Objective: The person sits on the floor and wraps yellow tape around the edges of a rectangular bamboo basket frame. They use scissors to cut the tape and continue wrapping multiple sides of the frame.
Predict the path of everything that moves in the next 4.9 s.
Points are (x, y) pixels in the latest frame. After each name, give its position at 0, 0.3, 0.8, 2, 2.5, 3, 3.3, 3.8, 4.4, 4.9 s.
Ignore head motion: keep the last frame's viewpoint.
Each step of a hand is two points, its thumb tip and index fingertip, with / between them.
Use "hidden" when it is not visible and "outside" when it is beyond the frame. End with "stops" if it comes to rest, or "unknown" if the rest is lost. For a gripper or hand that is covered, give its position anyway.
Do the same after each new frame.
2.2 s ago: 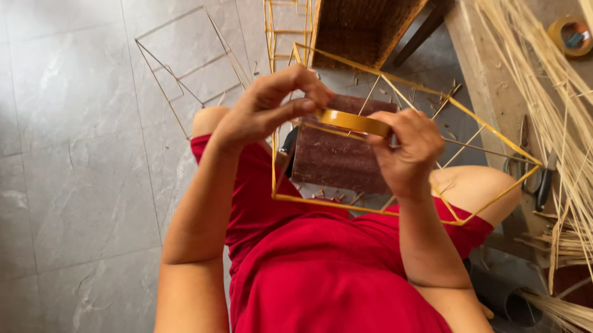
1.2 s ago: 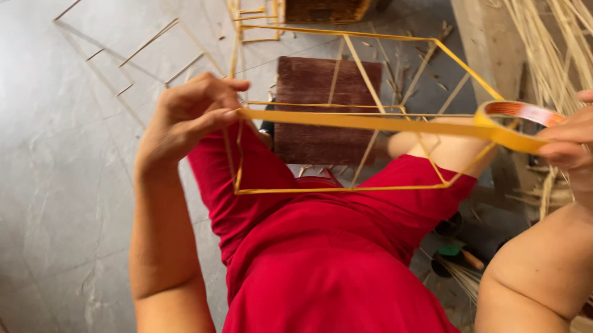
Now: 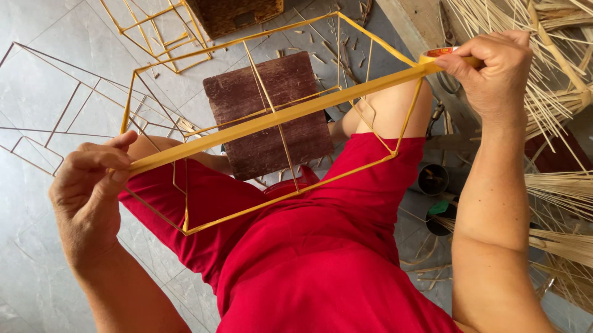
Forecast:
yellow tape roll: (448, 58) (442, 58) (429, 56) (413, 81) (388, 71) (387, 79) (387, 84) (387, 90) (382, 94) (396, 85)
large rectangular basket frame with yellow tape: (275, 120) (278, 118) (278, 116) (269, 117) (261, 114) (250, 117) (245, 112) (240, 119) (235, 122) (227, 126)
left hand: (126, 163)/(122, 166) (139, 161)/(142, 153) (199, 134)/(190, 138) (225, 133)/(221, 139) (269, 117)/(255, 114) (365, 87)/(372, 68) (388, 68)/(385, 65) (411, 71)/(379, 59) (398, 86)/(390, 86) (402, 96)/(391, 93)
right hand: (440, 64)/(450, 63) (437, 59)/(432, 53) (305, 105)/(307, 97) (279, 119)/(294, 116) (326, 99)/(329, 89) (404, 107)/(417, 87) (383, 117)/(395, 92) (381, 128)/(390, 104) (386, 125)/(385, 108) (448, 70)/(462, 52)

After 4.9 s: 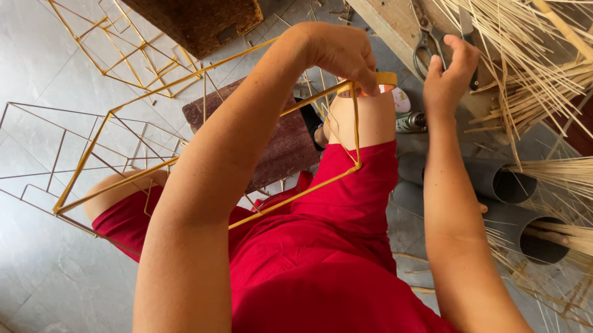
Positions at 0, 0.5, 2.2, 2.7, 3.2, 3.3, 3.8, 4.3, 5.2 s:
yellow tape roll: (368, 84) (390, 20) hidden hidden outside (176, 15) (25, 243) (42, 210) (107, 201)
large rectangular basket frame with yellow tape: (218, 143) (216, 143) (227, 140) (245, 127) (269, 90) (269, 84) (192, 1) outside (241, 75)
left hand: (374, 96)/(366, 92) (386, 65)/(388, 54) unknown
right hand: (435, 53)/(447, 32) (430, 57)/(442, 34) (433, 28)/outside (370, 49)/(376, 67) (404, 21)/(389, 37) (414, 16)/(392, 39) (257, 121)/(244, 109) (362, 31)/(339, 36) outside/(258, 56)

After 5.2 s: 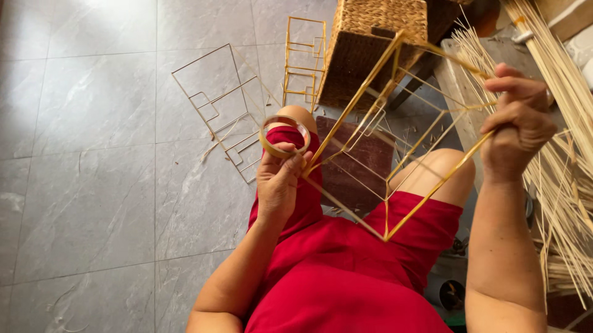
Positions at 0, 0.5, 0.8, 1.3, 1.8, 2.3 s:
yellow tape roll: (284, 137) (324, 180) (286, 163) (410, 235) (409, 207) (413, 206)
large rectangular basket frame with yellow tape: (398, 134) (407, 160) (406, 160) (411, 161) (407, 169) (397, 171)
left hand: (295, 156)/(291, 146) (322, 200)/(320, 188) (296, 194)/(292, 170) (372, 226)/(396, 200) (364, 174)/(384, 161) (376, 179)/(380, 165)
right hand: (495, 94)/(482, 128) (493, 96)/(484, 135) (498, 122)/(496, 118) (439, 261)/(424, 245) (449, 229)/(426, 228) (453, 224)/(426, 219)

